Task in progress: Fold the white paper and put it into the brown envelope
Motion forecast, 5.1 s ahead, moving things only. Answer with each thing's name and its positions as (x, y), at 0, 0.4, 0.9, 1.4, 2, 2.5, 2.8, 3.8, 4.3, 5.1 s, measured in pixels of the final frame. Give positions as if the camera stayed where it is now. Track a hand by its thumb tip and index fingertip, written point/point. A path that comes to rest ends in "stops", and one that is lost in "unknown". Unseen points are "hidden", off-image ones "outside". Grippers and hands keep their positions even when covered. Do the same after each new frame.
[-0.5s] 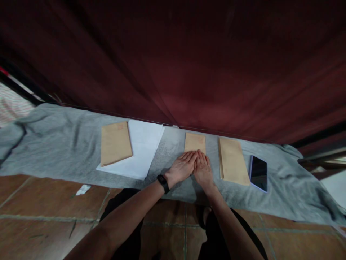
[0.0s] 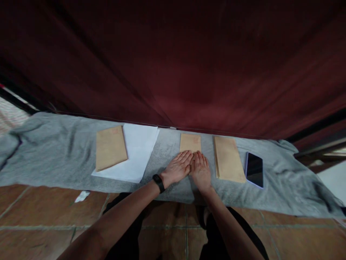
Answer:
brown envelope: (190, 148) (190, 148) (190, 148) (190, 148) (190, 148) (190, 148) (190, 148) (199, 144) (194, 152) (228, 156)
left hand: (189, 167)/(192, 156) (194, 148)/(197, 142) (195, 150)/(199, 144) (191, 168)/(195, 160) (188, 168)/(186, 156) (184, 171)/(189, 162) (184, 170)/(187, 160) (193, 161)/(190, 155) (192, 167)/(188, 157) (205, 175)/(203, 170)
right hand: (193, 164)/(194, 154) (194, 163)/(195, 153) (197, 160)/(195, 153) (200, 161)/(195, 156) (194, 168)/(191, 161) (185, 179)/(187, 165) (185, 179)/(186, 165) (207, 158)/(200, 157) (201, 165)/(203, 169) (237, 170)/(240, 174)

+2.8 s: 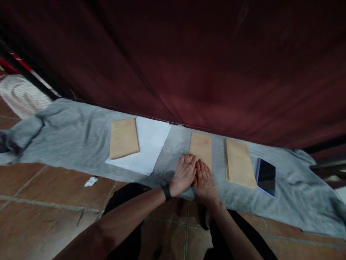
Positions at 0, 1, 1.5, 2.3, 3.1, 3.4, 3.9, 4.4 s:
brown envelope: (201, 152) (212, 144) (205, 151) (240, 159) stops
left hand: (194, 168)/(197, 159) (205, 160)/(201, 154) (202, 166)/(198, 155) (216, 175)/(213, 170) (221, 178)/(228, 170) (227, 182)/(233, 174) (227, 179)/(233, 178) (227, 180)/(232, 180)
right hand: (194, 177)/(196, 164) (220, 159)/(212, 157) (212, 165)/(213, 169) (249, 175)/(252, 179) (247, 177)/(251, 175) (247, 179)/(251, 176) (249, 181)/(250, 177) (250, 181)/(249, 178)

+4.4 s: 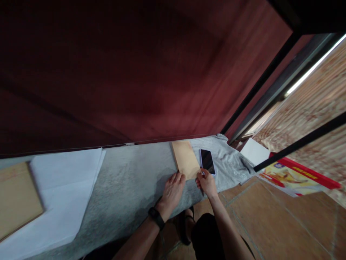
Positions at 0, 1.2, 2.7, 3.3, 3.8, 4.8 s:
left hand: (180, 183)/(185, 180) (176, 188)/(181, 180) (109, 181)/(99, 172) (89, 188)/(82, 188) (89, 189)/(84, 182) unknown
right hand: (198, 174)/(198, 171) (193, 172)/(193, 168) (177, 173)/(178, 162) (168, 181)/(165, 172) (167, 184)/(162, 177) (167, 184)/(162, 177)

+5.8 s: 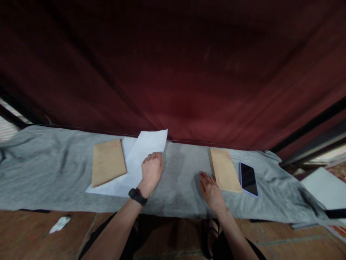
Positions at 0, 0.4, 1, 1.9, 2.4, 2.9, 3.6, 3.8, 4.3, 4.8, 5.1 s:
white paper sheet: (144, 156) (175, 167) (189, 175) (194, 174) (185, 173) (185, 174) (188, 176) (188, 176) (188, 176) (188, 172) (186, 170)
left hand: (160, 158)/(160, 158) (181, 184)/(186, 183) (187, 178)/(187, 171) (178, 170)/(177, 169) (167, 176)/(170, 170) (167, 178)/(168, 166) (185, 185)/(187, 175) (186, 185)/(187, 174) (184, 186)/(189, 178) (183, 183)/(188, 177) (188, 188)/(187, 176)
right hand: (203, 183)/(198, 175) (208, 176)/(208, 169) (211, 174)/(211, 170) (223, 166)/(220, 161) (206, 177)/(206, 167) (205, 180)/(205, 170) (190, 183)/(190, 173) (200, 178)/(203, 169) (204, 172)/(208, 165) (203, 166)/(205, 157) (190, 174)/(190, 165)

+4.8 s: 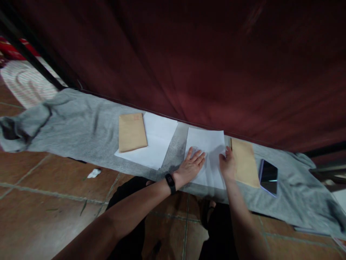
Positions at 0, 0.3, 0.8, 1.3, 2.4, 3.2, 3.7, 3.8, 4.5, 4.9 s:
left hand: (199, 166)/(205, 161) (203, 171)/(204, 160) (203, 173)/(204, 163) (205, 188)/(209, 175) (207, 181)/(210, 169) (205, 169)/(206, 158) (205, 180)/(208, 166) (204, 182)/(208, 166) (199, 180)/(204, 174) (198, 177)/(204, 173)
right hand: (222, 154)/(226, 146) (207, 159)/(208, 151) (204, 162)/(203, 155) (208, 163)/(206, 156) (209, 175)/(209, 164) (210, 176)/(211, 164) (207, 180)/(207, 166) (207, 181)/(207, 167) stops

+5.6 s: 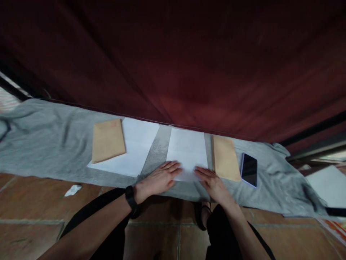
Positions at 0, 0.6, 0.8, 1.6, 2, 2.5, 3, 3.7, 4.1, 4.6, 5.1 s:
white paper sheet: (187, 153) (188, 154) (188, 153) (189, 153) (190, 149) (187, 137) (186, 160) stops
left hand: (174, 181)/(183, 172) (169, 175)/(178, 169) (170, 171)/(175, 169) (170, 159)/(169, 162) (171, 149)/(167, 154) (161, 137)/(160, 141) (168, 151)/(168, 143) (167, 162)/(173, 149) (165, 163)/(175, 154) (165, 162)/(173, 156) (172, 163)/(173, 154)
right hand: (203, 180)/(193, 172) (206, 182)/(197, 172) (204, 180)/(198, 175) (204, 168)/(201, 168) (205, 159)/(203, 162) (207, 159)/(208, 164) (206, 158)/(207, 155) (188, 176)/(186, 163) (192, 199)/(187, 175) (202, 190)/(189, 177) (205, 188)/(192, 178)

